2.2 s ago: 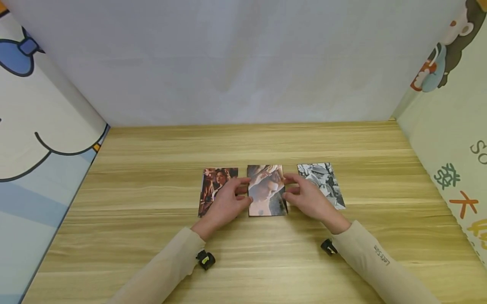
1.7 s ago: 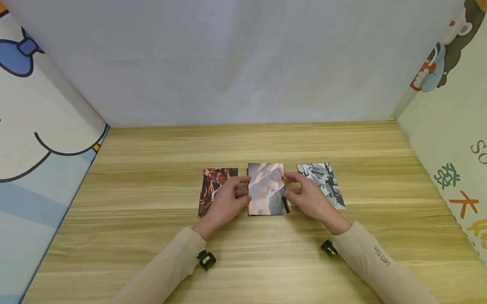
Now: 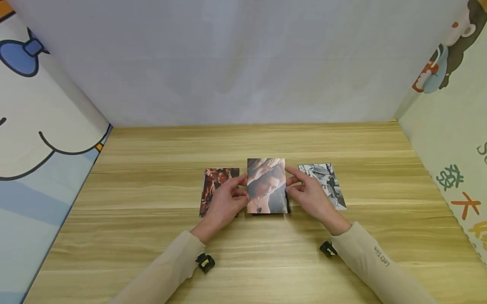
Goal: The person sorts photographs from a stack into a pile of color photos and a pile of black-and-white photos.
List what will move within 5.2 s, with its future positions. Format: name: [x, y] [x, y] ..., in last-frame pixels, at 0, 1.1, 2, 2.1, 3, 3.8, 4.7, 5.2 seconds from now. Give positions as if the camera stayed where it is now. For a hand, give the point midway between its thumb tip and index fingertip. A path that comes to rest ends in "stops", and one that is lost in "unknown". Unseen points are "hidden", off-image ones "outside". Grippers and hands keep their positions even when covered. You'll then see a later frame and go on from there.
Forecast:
color portrait photo of a woman: [266, 186] [255, 186] [248, 188] [247, 189] [239, 192] [230, 192] [220, 191] [220, 190]
left hand: [245, 183] [235, 182] [227, 183] [226, 183] [217, 184] [211, 183] [203, 184] [202, 182]
right hand: [282, 177] [273, 177] [264, 177] [263, 177] [254, 178] [247, 178] [237, 177] [236, 178]

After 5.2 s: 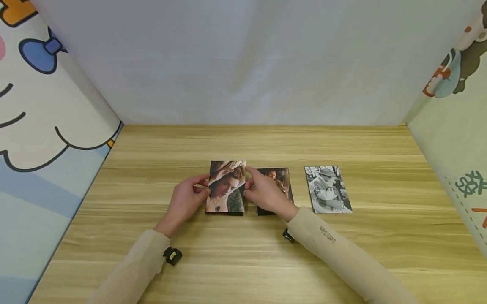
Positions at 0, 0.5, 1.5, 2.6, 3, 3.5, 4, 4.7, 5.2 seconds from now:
color portrait photo of a woman: [227, 187] [226, 187] [226, 188] [225, 172] stops
left hand: [208, 181] [209, 182] [209, 184] [216, 178] [226, 178] [239, 183] [251, 186] [256, 187] [256, 187]
right hand: [242, 177] [242, 179] [241, 181] [248, 177] [259, 178] [275, 178] [284, 180] [287, 184] [287, 184]

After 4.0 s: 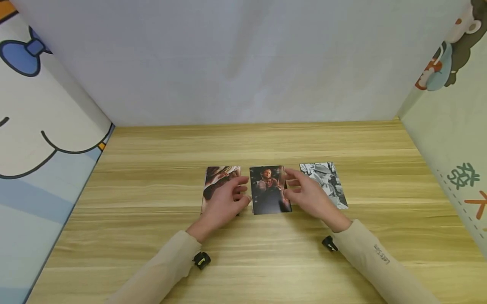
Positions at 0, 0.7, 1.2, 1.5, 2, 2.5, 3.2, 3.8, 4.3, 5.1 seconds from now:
dark color photo of a person in red: [269, 189] [269, 189] [276, 186] [278, 186] [278, 186] [274, 185] [263, 185] [254, 185] [248, 186] [235, 185]
left hand: [246, 185] [252, 186] [252, 186] [251, 185] [248, 184] [246, 182] [242, 184] [236, 183] [230, 182] [220, 181]
right hand: [280, 178] [283, 182] [282, 182] [284, 179] [285, 179] [284, 179] [278, 177] [273, 177] [266, 176] [258, 176]

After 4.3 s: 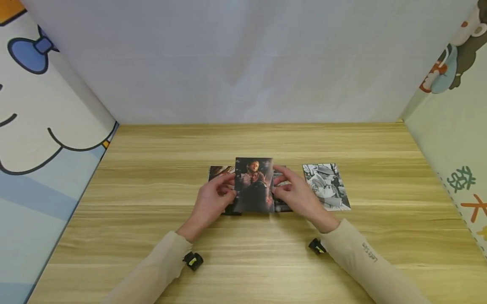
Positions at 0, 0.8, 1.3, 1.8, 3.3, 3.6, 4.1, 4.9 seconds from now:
dark color photo of a person in red: [253, 185] [242, 184] [236, 185] [232, 184] [224, 186] [223, 187] stops
left hand: [232, 182] [223, 180] [217, 182] [213, 181] [206, 181] stops
right hand: [268, 176] [260, 176] [253, 177] [249, 176] [241, 178] [240, 179] [239, 179] [238, 183]

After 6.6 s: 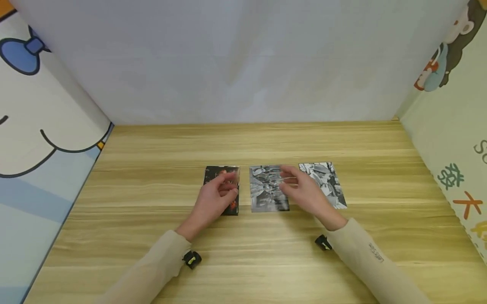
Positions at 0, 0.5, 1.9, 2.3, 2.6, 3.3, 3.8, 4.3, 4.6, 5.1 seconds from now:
black-and-white group scene photo: [269, 188] [269, 188] [279, 185] [288, 185] [293, 184] [306, 186] [313, 185] [314, 181] [318, 180] [321, 181]
left hand: [235, 181] [249, 186] [250, 183] [256, 182] [261, 182] [270, 182] [277, 181] [282, 179] [286, 178] [290, 178]
right hand: [276, 175] [280, 179] [287, 175] [293, 175] [297, 175] [306, 175] [313, 175] [318, 172] [322, 171] [325, 170]

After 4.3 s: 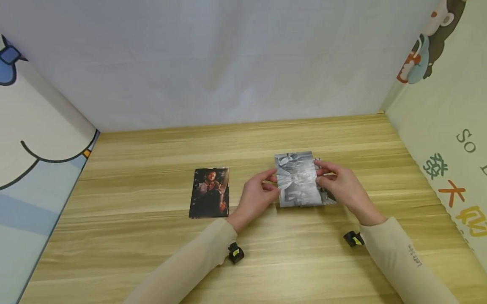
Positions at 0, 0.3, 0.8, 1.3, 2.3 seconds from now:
black-and-white group scene photo: [298, 179] [302, 177] [305, 177] [310, 178] [311, 181]
left hand: [272, 178] [276, 176] [280, 177] [285, 178] [286, 180]
right hand: [307, 169] [311, 167] [315, 167] [318, 168] [319, 170]

